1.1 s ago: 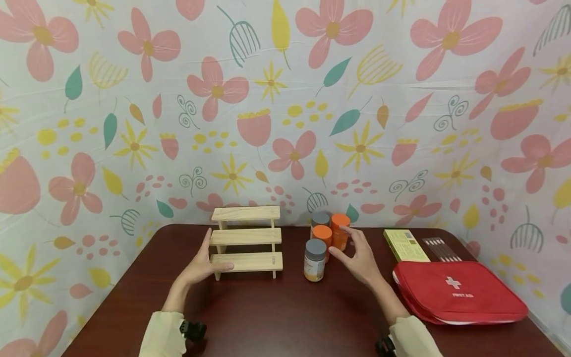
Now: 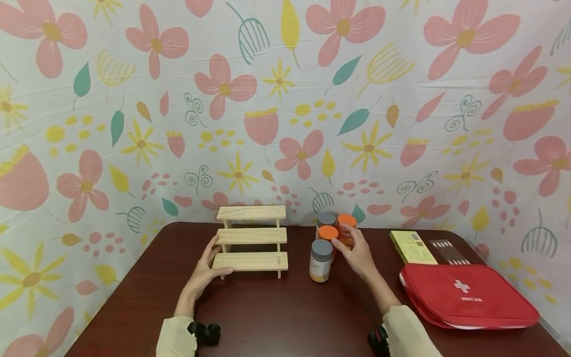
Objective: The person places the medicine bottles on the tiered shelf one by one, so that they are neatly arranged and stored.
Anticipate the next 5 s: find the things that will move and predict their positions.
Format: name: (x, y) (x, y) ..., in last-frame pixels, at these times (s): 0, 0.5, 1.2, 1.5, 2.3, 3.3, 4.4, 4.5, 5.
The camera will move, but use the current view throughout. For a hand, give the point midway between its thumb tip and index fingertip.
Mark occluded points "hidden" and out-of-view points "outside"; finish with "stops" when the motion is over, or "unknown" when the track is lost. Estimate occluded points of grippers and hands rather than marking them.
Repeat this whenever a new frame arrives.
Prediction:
white medicine bottle with grey cap: (320, 261) (320, 261) (320, 261) (320, 261) (315, 262) (293, 227) (270, 197) (267, 197) (252, 195)
right hand: (345, 232) (337, 240) (333, 249) (332, 250) (326, 249) (304, 214) (280, 181) (276, 181) (263, 179)

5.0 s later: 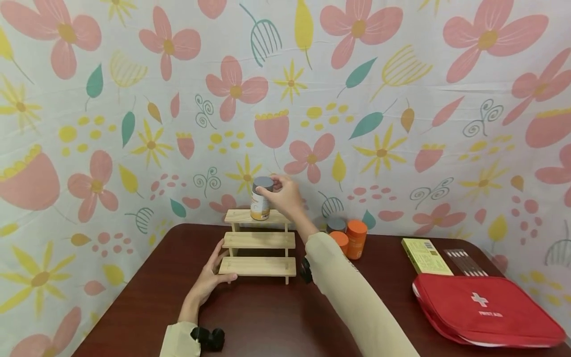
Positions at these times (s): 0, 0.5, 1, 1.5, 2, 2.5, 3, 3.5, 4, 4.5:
white medicine bottle with grey cap: (260, 198) (254, 200) (246, 201) stops
right hand: (272, 182) (263, 185) (256, 186) (254, 186) (260, 189) (267, 193) (282, 199) (316, 201) (342, 208) (349, 219)

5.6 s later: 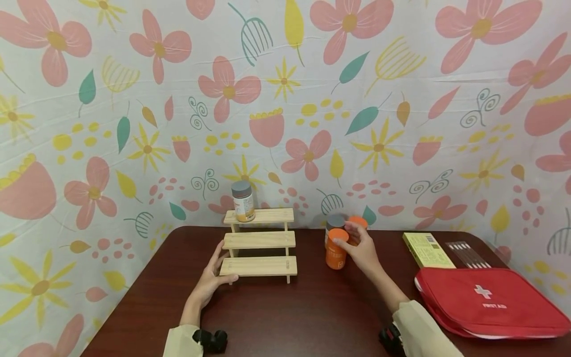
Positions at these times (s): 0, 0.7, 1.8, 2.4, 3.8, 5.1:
orange medicine bottle: (336, 250) (335, 250) (336, 249) (331, 244) (305, 211) (284, 197)
right hand: (349, 230) (348, 235) (348, 233) (342, 228) (314, 195) (291, 180)

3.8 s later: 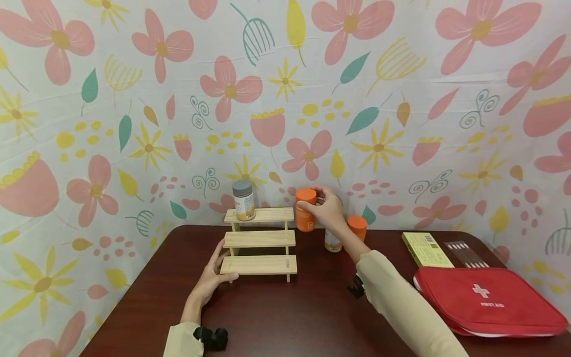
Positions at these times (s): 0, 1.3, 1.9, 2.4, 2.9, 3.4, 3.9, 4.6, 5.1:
orange medicine bottle: (305, 210) (284, 196) (275, 198) stops
right hand: (315, 194) (292, 180) (281, 182) (280, 182) (282, 186) (292, 200) (315, 207) (355, 210) (375, 209)

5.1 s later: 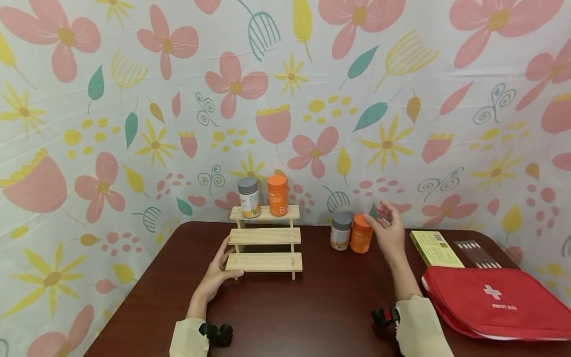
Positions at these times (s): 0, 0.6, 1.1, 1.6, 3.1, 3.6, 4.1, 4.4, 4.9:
orange medicine bottle: (361, 234) (361, 234) (360, 233) (361, 233) (366, 221) (347, 221) (312, 219) (292, 221) (271, 219)
right hand: (382, 207) (382, 214) (376, 220) (376, 222) (380, 207) (361, 206) (324, 205) (305, 207) (281, 206)

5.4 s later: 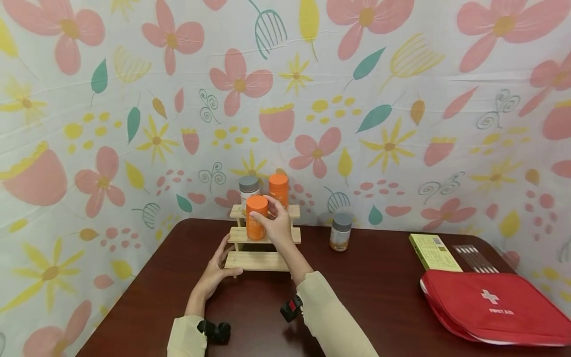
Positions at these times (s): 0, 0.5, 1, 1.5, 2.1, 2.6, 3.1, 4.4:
right hand: (266, 204) (261, 205) (259, 206) (260, 209) (269, 212) (282, 214) (298, 214) (334, 215)

